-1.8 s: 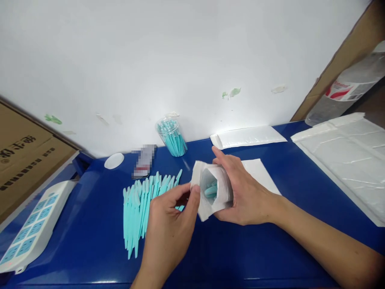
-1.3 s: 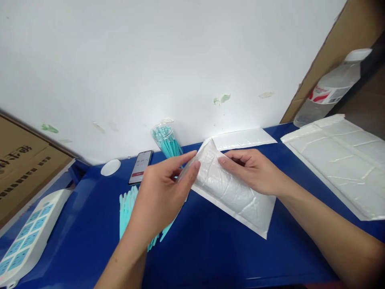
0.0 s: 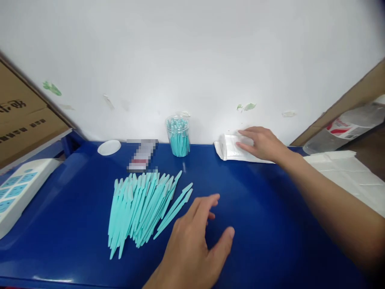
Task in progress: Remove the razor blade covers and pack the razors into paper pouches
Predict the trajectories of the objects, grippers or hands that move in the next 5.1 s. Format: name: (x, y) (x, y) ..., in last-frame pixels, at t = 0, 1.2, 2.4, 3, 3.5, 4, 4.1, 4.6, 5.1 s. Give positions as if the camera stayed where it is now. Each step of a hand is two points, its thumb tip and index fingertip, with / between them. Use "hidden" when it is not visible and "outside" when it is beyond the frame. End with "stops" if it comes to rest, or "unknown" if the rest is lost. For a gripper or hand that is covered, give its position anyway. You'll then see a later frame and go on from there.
white padded pouch: (352, 177) hidden (244, 207) (263, 203) (264, 205) (250, 205) (245, 203) (240, 201) (251, 199)
turquoise razor: (174, 206) (174, 206) (174, 206) (185, 192) (183, 194) (157, 194) (191, 195) hidden hidden
turquoise razor: (174, 214) (174, 214) (174, 214) (174, 214) (174, 214) (174, 214) (174, 214) (174, 214) (186, 186)
left hand: (227, 231)/(221, 200) (221, 255)/(208, 209) (205, 229)/(215, 223) (180, 203)/(182, 199) (182, 186)/(178, 190) (162, 194)/(156, 199) (187, 200)/(185, 206) (184, 198)/(184, 195) (179, 190)/(180, 197)

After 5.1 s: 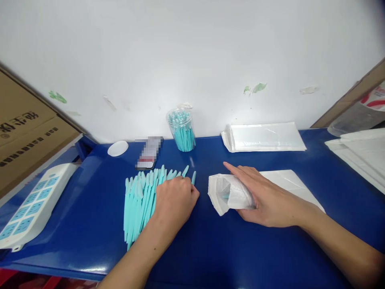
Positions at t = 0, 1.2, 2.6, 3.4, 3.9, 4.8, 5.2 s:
white padded pouch: (265, 193) (257, 197) (254, 197) (262, 197) (254, 196) (262, 194) (263, 191)
turquoise razor: (193, 181) (212, 202) hidden hidden hidden hidden hidden
turquoise razor: hidden hidden hidden (179, 193) (168, 195) hidden hidden
left hand: (186, 185)/(188, 192) (211, 203)/(214, 203) (215, 201)/(212, 194) (176, 195)/(176, 201) (159, 196)/(158, 199) (182, 193)/(179, 199) (185, 186)/(182, 194)
right hand: (240, 207)/(224, 163) (237, 216)/(219, 170) (237, 213)/(230, 163) (231, 213)/(214, 174) (236, 212)/(224, 166) (235, 208)/(217, 170) (235, 204)/(221, 165)

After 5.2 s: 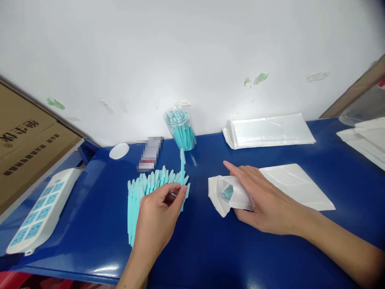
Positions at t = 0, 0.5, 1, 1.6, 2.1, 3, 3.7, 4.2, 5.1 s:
white padded pouch: (269, 190) (268, 192) (266, 192) (269, 191) (265, 193) (267, 191) (262, 192) stops
turquoise razor: (182, 178) (230, 194) hidden hidden hidden hidden hidden hidden hidden
turquoise razor: hidden hidden hidden (184, 189) (225, 198) hidden hidden hidden hidden
turquoise razor: hidden hidden hidden hidden hidden (190, 188) (219, 196) hidden hidden
turquoise razor: hidden hidden hidden hidden hidden hidden hidden (177, 190) (199, 199)
left hand: (186, 187)/(185, 194) (215, 193)/(217, 180) (212, 209)/(223, 203) (179, 198)/(181, 204) (217, 202)/(218, 192) (182, 193)/(186, 201) (210, 207)/(217, 203) (174, 195)/(172, 201) (205, 200)/(205, 198)
right hand: (240, 204)/(224, 163) (241, 203)/(238, 154) (238, 209)/(227, 164) (239, 199)/(223, 166) (240, 204)/(236, 159) (238, 206)/(218, 170) (239, 209)/(225, 165) (237, 207)/(220, 166) (236, 208)/(229, 158)

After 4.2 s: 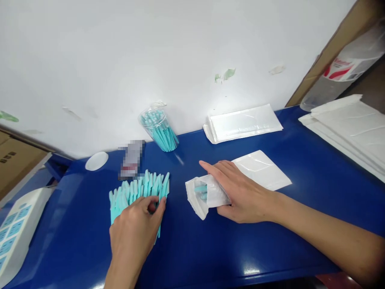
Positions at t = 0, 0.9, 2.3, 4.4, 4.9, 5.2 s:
white padded pouch: (239, 180) (239, 181) (240, 179) (245, 121) stops
white padded pouch: (355, 130) (355, 130) (355, 130) (355, 130) (298, 156) (274, 167)
turquoise razor: (163, 193) (180, 199) hidden hidden hidden hidden
turquoise razor: hidden (170, 180) (196, 193) hidden hidden hidden
turquoise razor: hidden hidden hidden (174, 196) (157, 186) (149, 184)
left hand: (160, 198)/(159, 205) (185, 199)/(186, 197) (192, 200)/(188, 191) (168, 206)/(172, 203) (155, 198)/(157, 194) (150, 196)/(148, 193)
right hand: (220, 200)/(199, 163) (218, 201)/(205, 154) (221, 201)/(205, 155) unknown

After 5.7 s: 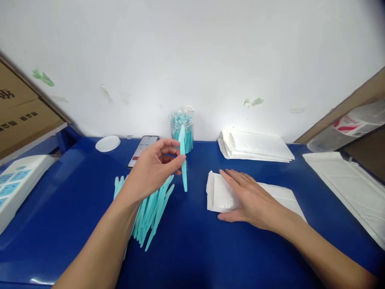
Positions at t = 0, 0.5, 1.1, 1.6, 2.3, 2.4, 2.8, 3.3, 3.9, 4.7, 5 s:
white padded pouch: (254, 199) (238, 186) (233, 190) (236, 169) (238, 192) (237, 191) (237, 196) (233, 205) (238, 192) (240, 188) (242, 193)
turquoise razor: hidden hidden hidden hidden (160, 170) (151, 168) hidden hidden hidden hidden hidden
turquoise razor: hidden hidden hidden hidden hidden hidden hidden hidden hidden (172, 217) (175, 200)
left hand: (186, 158)/(179, 144) (184, 154)/(163, 134) (200, 174)/(202, 179) (172, 172)/(169, 176) (158, 177)/(158, 181) (154, 169)/(154, 169) (181, 211)/(189, 201) (167, 216)/(162, 224) (159, 203)/(156, 217) (176, 190)/(175, 187) (170, 209)/(168, 216)
right hand: (222, 214)/(221, 171) (214, 196)/(214, 158) (205, 204)/(209, 157) (222, 182)/(237, 137) (216, 201)/(209, 161) (215, 201)/(211, 160) (224, 206)/(241, 166) (225, 215)/(223, 178) (223, 206)/(207, 172) (235, 202)/(234, 153) (223, 208)/(208, 169)

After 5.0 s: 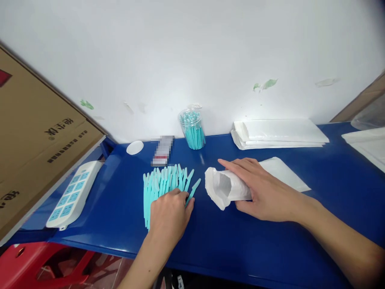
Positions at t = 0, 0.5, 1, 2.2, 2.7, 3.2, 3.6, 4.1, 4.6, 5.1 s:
white padded pouch: (256, 181) (258, 177) (255, 176) (258, 176) (255, 178) (255, 179) (256, 178) (254, 178) (298, 147) (258, 180)
turquoise razor: (192, 191) (200, 194) (162, 178) hidden hidden hidden hidden hidden hidden hidden
turquoise razor: hidden hidden hidden hidden hidden (178, 171) (223, 185) hidden hidden hidden
turquoise razor: hidden hidden hidden hidden hidden (193, 174) (193, 174) (193, 174) (190, 179) (198, 185)
left hand: (188, 198)/(188, 205) (197, 200)/(195, 207) (177, 178)/(176, 181) (176, 171)/(176, 175) (179, 184)/(176, 187) (179, 178)/(177, 186) (218, 193)/(221, 188) (199, 181)/(204, 181) (190, 179)/(189, 178) (201, 187)/(196, 178)
right hand: (237, 197)/(218, 161) (239, 192)/(220, 159) (237, 192)/(221, 153) (237, 192)/(221, 153) (237, 194)/(226, 148) (235, 195)/(220, 154) (235, 194)/(226, 149) (235, 194)/(225, 148) (265, 163)/(289, 104) (240, 197)/(217, 161)

